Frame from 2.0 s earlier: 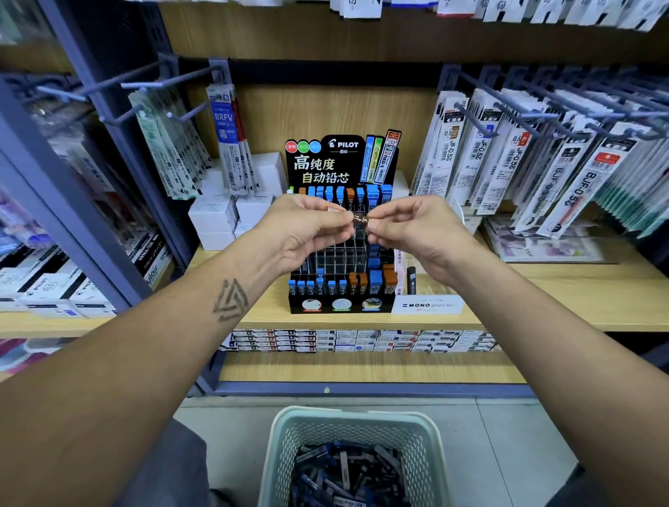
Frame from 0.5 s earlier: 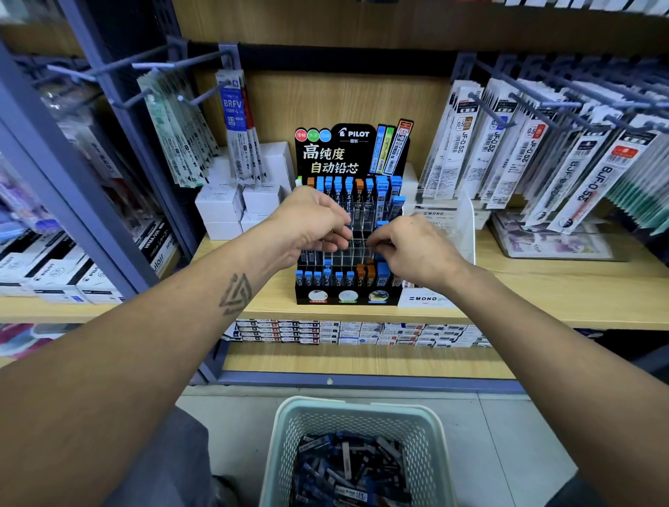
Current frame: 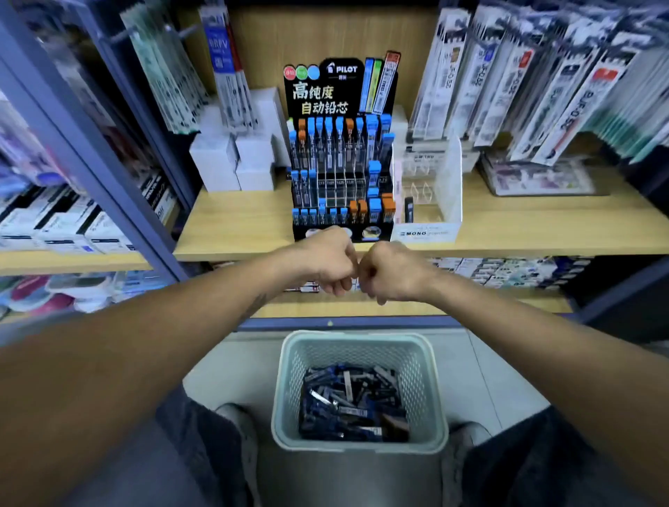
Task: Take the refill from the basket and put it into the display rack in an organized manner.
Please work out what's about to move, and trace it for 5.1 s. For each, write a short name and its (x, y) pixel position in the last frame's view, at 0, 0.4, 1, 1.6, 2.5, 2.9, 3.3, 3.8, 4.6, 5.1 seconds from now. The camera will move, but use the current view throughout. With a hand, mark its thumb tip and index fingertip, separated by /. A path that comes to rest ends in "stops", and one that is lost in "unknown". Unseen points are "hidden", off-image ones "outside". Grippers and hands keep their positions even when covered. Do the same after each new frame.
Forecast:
bunch of pencil lead cases: hidden hidden hidden hidden (367, 403) (346, 397) (344, 394) (338, 393) (348, 256) (379, 194)
pale blue MONO lead case: hidden hidden hidden hidden hidden hidden hidden (356, 384) (385, 248) (433, 185)
left hand: (344, 279)/(352, 289) (325, 408)/(324, 407) (355, 441)/(358, 409) (364, 439)/(359, 414) (362, 418)/(363, 411) (363, 390)/(361, 391) (363, 375)/(360, 375) (350, 380)/(350, 375) (379, 246)/(376, 244) (404, 183)/(402, 180)
right hand: (379, 293)/(370, 304) (384, 416)/(388, 409) (379, 441)/(376, 400) (362, 431)/(369, 414) (375, 420)/(373, 411) (376, 410)/(362, 399) (357, 413)/(347, 398) (364, 392)/(356, 386) (385, 264)/(388, 250) (434, 175)/(434, 169)

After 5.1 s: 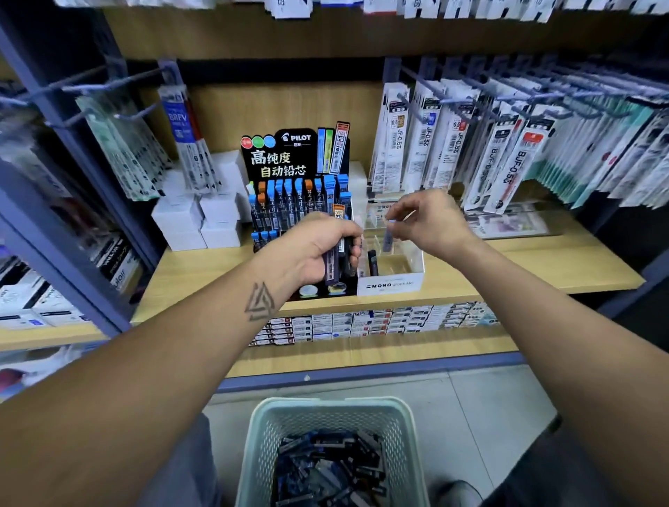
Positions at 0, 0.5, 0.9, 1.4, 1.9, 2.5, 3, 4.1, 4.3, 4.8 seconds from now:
bunch of pencil lead cases: (337, 251) (340, 245) (341, 248) (341, 262) (318, 263) (295, 251) (284, 239) (296, 249) (294, 240) (290, 234)
pale blue MONO lead case: (388, 239) (391, 261) stops
orange-capped lead case: hidden hidden hidden (354, 232) (344, 224) (337, 231) (352, 215) hidden hidden hidden
orange-capped lead case: hidden hidden hidden hidden hidden hidden (310, 215) (328, 232) (348, 207) (345, 224)
left hand: (360, 239)/(357, 236) (365, 231)/(361, 229) (366, 236)/(363, 233) (377, 251)/(375, 249) (358, 253)/(355, 249) (338, 227)/(339, 232) (314, 214)/(304, 210) (336, 227)/(324, 221) (331, 212)/(320, 215) (322, 202)/(312, 207)
right hand: (390, 228)/(389, 222) (396, 255)/(389, 249) (402, 253)/(390, 247) (364, 222)/(360, 224) (356, 217)/(353, 213) (346, 216)/(342, 210) (362, 201)/(361, 192) (336, 210)/(333, 203) (360, 186)/(363, 180) (345, 213)/(341, 208)

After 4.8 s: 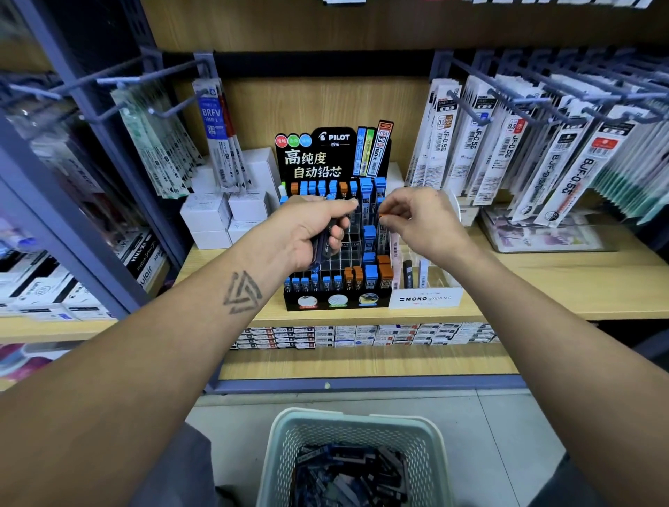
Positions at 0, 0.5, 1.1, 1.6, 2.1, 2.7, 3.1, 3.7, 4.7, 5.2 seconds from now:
bunch of pencil lead cases: (322, 240) (327, 243) (334, 221) (302, 209) (333, 229) (316, 225) (320, 226) (318, 224) (318, 231) (317, 231)
wide blue-capped lead case: hidden hidden (334, 231) (353, 230) (370, 213) (375, 223) (370, 245) (375, 200) (367, 213) (368, 214)
left hand: (358, 207)/(348, 212) (360, 207)/(351, 214) (336, 186)/(340, 200) (310, 168)/(309, 182) (381, 222)/(364, 216) (349, 223)/(343, 213) (351, 226)/(346, 216) (348, 224)/(344, 215) stops
right hand: (381, 219)/(377, 214) (397, 218)/(382, 217) (341, 248)/(354, 225) (372, 257)/(357, 236) (377, 202)/(375, 183) (384, 203)/(382, 199) (370, 235)/(365, 230) (392, 182)/(387, 172) (374, 201)/(367, 195) (374, 205)/(367, 199)

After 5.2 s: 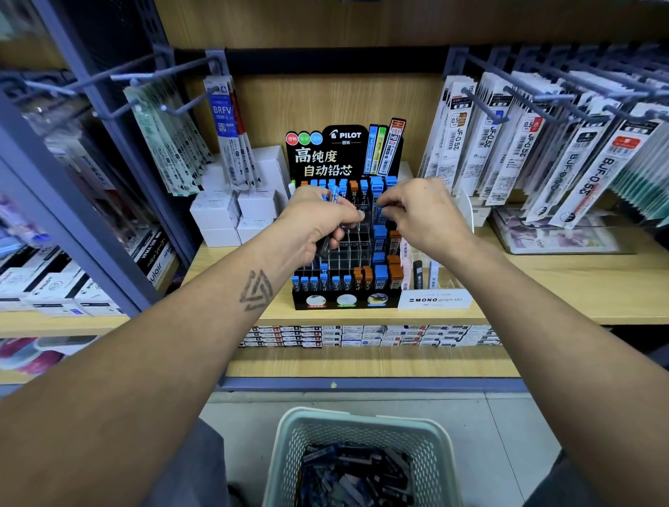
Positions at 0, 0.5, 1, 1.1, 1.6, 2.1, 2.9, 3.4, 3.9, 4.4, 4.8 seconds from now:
bunch of pencil lead cases: (327, 230) (341, 237) (346, 254) (339, 256) (296, 247) (282, 239) (300, 249) (306, 245) (396, 219) (369, 233) (366, 239)
slim blue-capped lead case: hidden hidden (377, 215) (379, 215) (359, 218) (343, 261) hidden hidden hidden hidden hidden
black MONO lead case: hidden hidden hidden hidden hidden hidden (321, 231) (350, 228) (440, 220) (425, 273) (424, 277)
left hand: (358, 220)/(351, 213) (361, 226)/(365, 219) (366, 247)/(380, 240) (357, 249)/(371, 242) (331, 237)/(330, 234) (288, 229)/(301, 224) (314, 244)/(325, 241) (338, 240)/(345, 229) (416, 226)/(412, 225) (397, 220)/(395, 226) (399, 225)/(397, 229)
right hand: (385, 205)/(377, 199) (399, 194)/(386, 192) (387, 207)/(389, 200) (391, 204)/(392, 197) (375, 200)/(374, 193) (341, 247)/(337, 244) (334, 227)/(328, 223) (362, 215)/(361, 207) (456, 214)/(457, 203) (430, 260)/(423, 253) (432, 265)/(420, 267)

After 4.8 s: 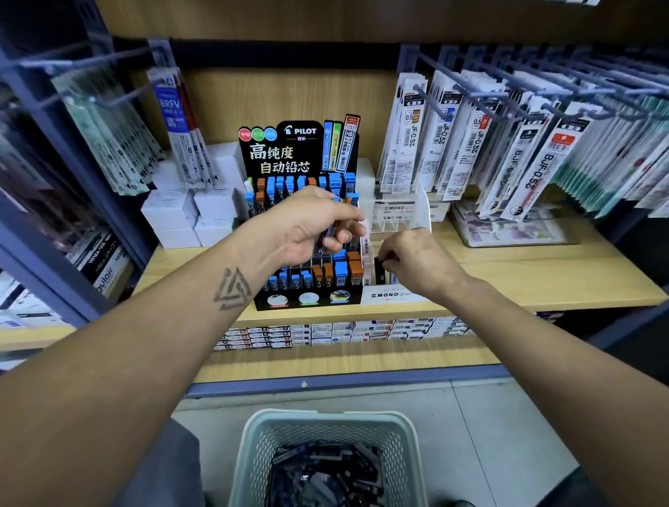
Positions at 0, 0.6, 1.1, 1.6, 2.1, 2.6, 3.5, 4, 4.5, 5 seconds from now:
bunch of pencil lead cases: (324, 235) (329, 253) hidden hidden hidden hidden hidden hidden hidden hidden
slim amber lead case: hidden hidden (325, 222) (321, 219) (304, 209) (308, 207) (327, 249) (326, 262) (327, 266) (327, 269)
wide blue-capped lead case: hidden (328, 250) (286, 224) (243, 203) (270, 209) (277, 207) (273, 216) (272, 220) (309, 223) (347, 188)
left hand: (356, 221)/(355, 225) (354, 243)/(372, 245) (310, 229)/(311, 239) (258, 192)/(265, 197) (292, 233)/(288, 232) (297, 229)/(300, 235) (304, 191)/(298, 204) (299, 203)/(296, 210) (309, 232)/(320, 241) (302, 210)/(306, 208)
right hand: (391, 260)/(381, 262) (355, 230)/(352, 218) (341, 214)/(338, 204) (338, 199)/(333, 187) (322, 195)/(319, 183) (321, 198)/(319, 181) (329, 242)/(321, 239) (332, 243)/(319, 241) (326, 217)/(320, 202) (366, 175)/(364, 161)

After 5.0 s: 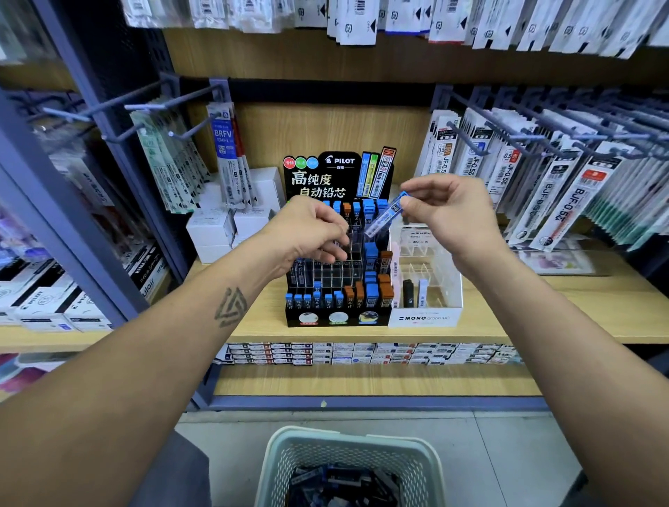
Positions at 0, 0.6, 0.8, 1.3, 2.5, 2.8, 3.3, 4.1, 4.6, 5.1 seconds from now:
wide blue-capped lead case: (386, 215) (371, 228) (370, 229) (369, 229) (370, 231) (370, 255) hidden hidden hidden hidden
left hand: (340, 234)/(343, 232) (356, 243)/(361, 232) (355, 245)/(363, 231) (353, 242)/(361, 228) (344, 238)/(358, 228) (344, 332)/(366, 341) outside outside outside outside
right hand: (403, 204)/(402, 191) (377, 223)/(369, 211) (381, 219)/(368, 211) (380, 220)/(365, 215) (394, 229)/(371, 222) (375, 376)/(366, 385) outside outside outside outside

